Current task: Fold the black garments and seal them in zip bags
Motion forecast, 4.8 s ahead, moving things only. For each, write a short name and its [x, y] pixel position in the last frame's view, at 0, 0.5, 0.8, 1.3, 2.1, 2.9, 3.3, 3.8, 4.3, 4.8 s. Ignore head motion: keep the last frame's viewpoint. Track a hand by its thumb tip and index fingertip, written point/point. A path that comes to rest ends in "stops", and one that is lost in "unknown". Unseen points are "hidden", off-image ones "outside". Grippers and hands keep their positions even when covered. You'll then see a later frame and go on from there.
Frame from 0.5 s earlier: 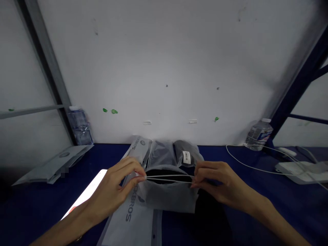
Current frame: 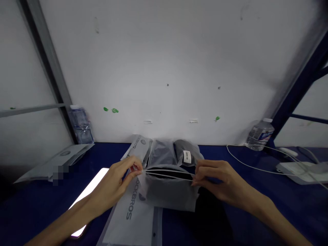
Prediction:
frosted zip bag with white slider: [169, 190] [168, 190] [167, 189] [167, 189] [168, 189] [168, 199] [164, 199] [163, 201] [162, 202] [162, 199]
black garment: [170, 178] [170, 178] [169, 177] [169, 177] [171, 177] [169, 182] [173, 184] [176, 187] [175, 188] [175, 182]
left hand: [139, 168]/[141, 173] [138, 170]/[140, 175] [137, 167]/[138, 173] [136, 167]/[138, 174] [140, 171]/[139, 176] [143, 177]/[148, 175] [144, 181]/[149, 179] [144, 184]/[154, 177] [143, 184]/[154, 178] [143, 182]/[150, 178]
right hand: [194, 178]/[194, 188] [194, 177]/[195, 186] [194, 177]/[196, 186] [192, 178]/[198, 183] [193, 178]/[199, 183] [195, 194]/[181, 194] [182, 196]/[173, 174] [184, 194]/[178, 185] [188, 197]/[184, 192] [189, 186]/[190, 187]

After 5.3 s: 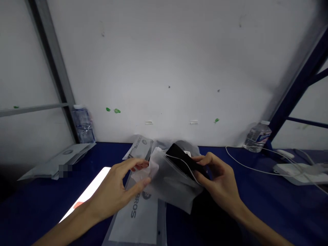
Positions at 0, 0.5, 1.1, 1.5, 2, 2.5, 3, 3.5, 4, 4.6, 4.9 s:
frosted zip bag with white slider: [171, 184] [167, 177] [164, 174] [162, 175] [164, 176] [158, 202] [154, 196] [157, 179] [150, 187] [142, 189] [141, 187]
black garment: [186, 164] [189, 159] [191, 156] [193, 157] [193, 159] [182, 180] [181, 174] [198, 152] [216, 161] [239, 208] [239, 208]
left hand: [148, 177]/[149, 164] [142, 164]/[145, 161] [140, 160]/[141, 160] [137, 158]/[138, 158] [138, 160]/[140, 164] [139, 162]/[141, 167] [136, 158]/[135, 166] [131, 156]/[130, 163] [132, 152]/[132, 160] [128, 150]/[129, 158] [127, 149]/[127, 156]
right hand: [193, 168]/[200, 169] [196, 159]/[205, 163] [201, 159]/[193, 156] [203, 155]/[193, 158] [204, 160]/[199, 166] [185, 167]/[183, 168] [184, 168]/[183, 168] [213, 145]/[216, 145] [231, 133]/[230, 137] [227, 142]/[242, 153] [178, 170]/[185, 174]

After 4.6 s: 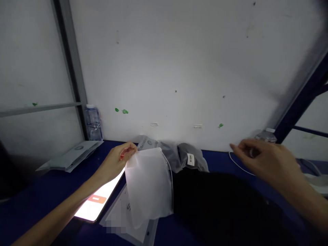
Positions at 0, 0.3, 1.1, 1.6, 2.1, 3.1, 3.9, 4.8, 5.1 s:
frosted zip bag with white slider: [149, 185] [151, 182] [150, 198] [145, 202] [152, 207] [147, 201] [151, 203] stops
left hand: [137, 149]/[138, 156] [137, 148]/[137, 154] [141, 153]/[143, 156] [141, 164]/[145, 161] [141, 203]/[146, 182] [117, 212]/[137, 197] [142, 209]/[147, 187] [123, 207]/[146, 188] [123, 208]/[146, 187]
right hand: [231, 147]/[245, 158] [183, 170]/[190, 174] [169, 181]/[172, 170] [175, 190]/[162, 186] [169, 196]/[165, 199] [176, 195]/[159, 195] [171, 195]/[160, 194] [172, 188]/[162, 185] [185, 177]/[176, 173]

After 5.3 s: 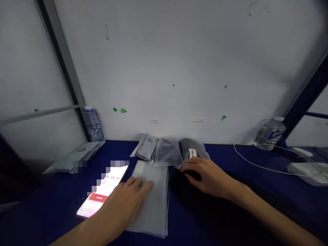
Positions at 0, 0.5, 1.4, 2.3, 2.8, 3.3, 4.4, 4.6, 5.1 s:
black garment: [254, 195] [254, 195] [254, 195] [254, 195] [254, 195] [254, 195] [254, 195] [234, 170] [206, 157]
labelled zip bag with black garment inside: [193, 149] [192, 149] [192, 143] [204, 131] [197, 131] [192, 115] [164, 132] [164, 138] [157, 135]
loose black garment: [211, 213] [211, 213] [211, 213] [211, 213] [211, 213] [211, 213] [211, 213] [212, 202] [210, 192]
left hand: [136, 198]/[151, 183] [156, 174]/[136, 187] [154, 176]/[136, 187] [164, 157]/[145, 170] [157, 166]/[138, 175] [152, 174]/[137, 189] [151, 161]/[149, 164] [146, 161]/[143, 163] [143, 161]/[140, 162]
right hand: [188, 175]/[180, 173] [195, 159]/[194, 163] [199, 155]/[199, 150] [202, 144]/[194, 147] [198, 147]/[194, 147] [206, 145]/[193, 141] [210, 180]/[204, 173] [218, 181]/[215, 165] [219, 174]/[207, 173]

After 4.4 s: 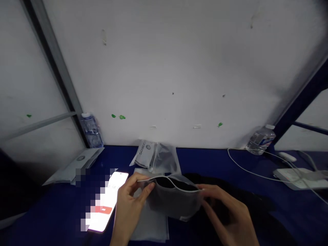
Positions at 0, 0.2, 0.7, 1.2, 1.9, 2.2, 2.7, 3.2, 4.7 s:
black garment: [236, 191] [227, 190] [202, 169] [198, 164] stops
labelled zip bag with black garment inside: [173, 197] [172, 194] [168, 193] [170, 191] [172, 193] [172, 193] [171, 190] [174, 193] [178, 193]
loose black garment: [206, 222] [207, 214] [206, 202] [213, 176] stops
left hand: [154, 181]/[151, 183] [149, 181]/[145, 182] [145, 180]/[143, 180] [151, 180]/[149, 180] [158, 187]/[159, 187] [161, 186]/[162, 188] [159, 189]/[162, 188] [167, 193]/[165, 193] [169, 186]/[169, 175]
right hand: [207, 201]/[202, 195] [213, 198]/[211, 182] [214, 186]/[203, 184] [196, 199]/[195, 182] [191, 189]/[191, 191] [190, 189]/[191, 191] [183, 191]/[184, 192] [185, 190]/[189, 197] [194, 189]/[197, 189]

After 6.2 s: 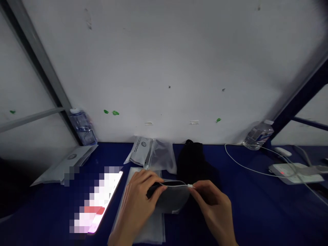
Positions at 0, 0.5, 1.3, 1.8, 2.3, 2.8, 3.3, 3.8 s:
labelled zip bag with black garment inside: [173, 195] [174, 196] [173, 199] [172, 202] stops
left hand: [164, 184]/[165, 184] [168, 187]/[168, 185] [163, 194]/[164, 180] [161, 197]/[161, 186] [161, 196]/[161, 186] [162, 193]/[162, 185] [164, 191]/[162, 187] [164, 190]/[163, 190]
right hand: [190, 189]/[192, 189] [193, 189]/[194, 192] [189, 190]/[188, 193] [185, 198]/[184, 195] [184, 195]/[186, 200] [190, 196]/[180, 196] [183, 195]/[182, 201] [183, 191]/[183, 196]

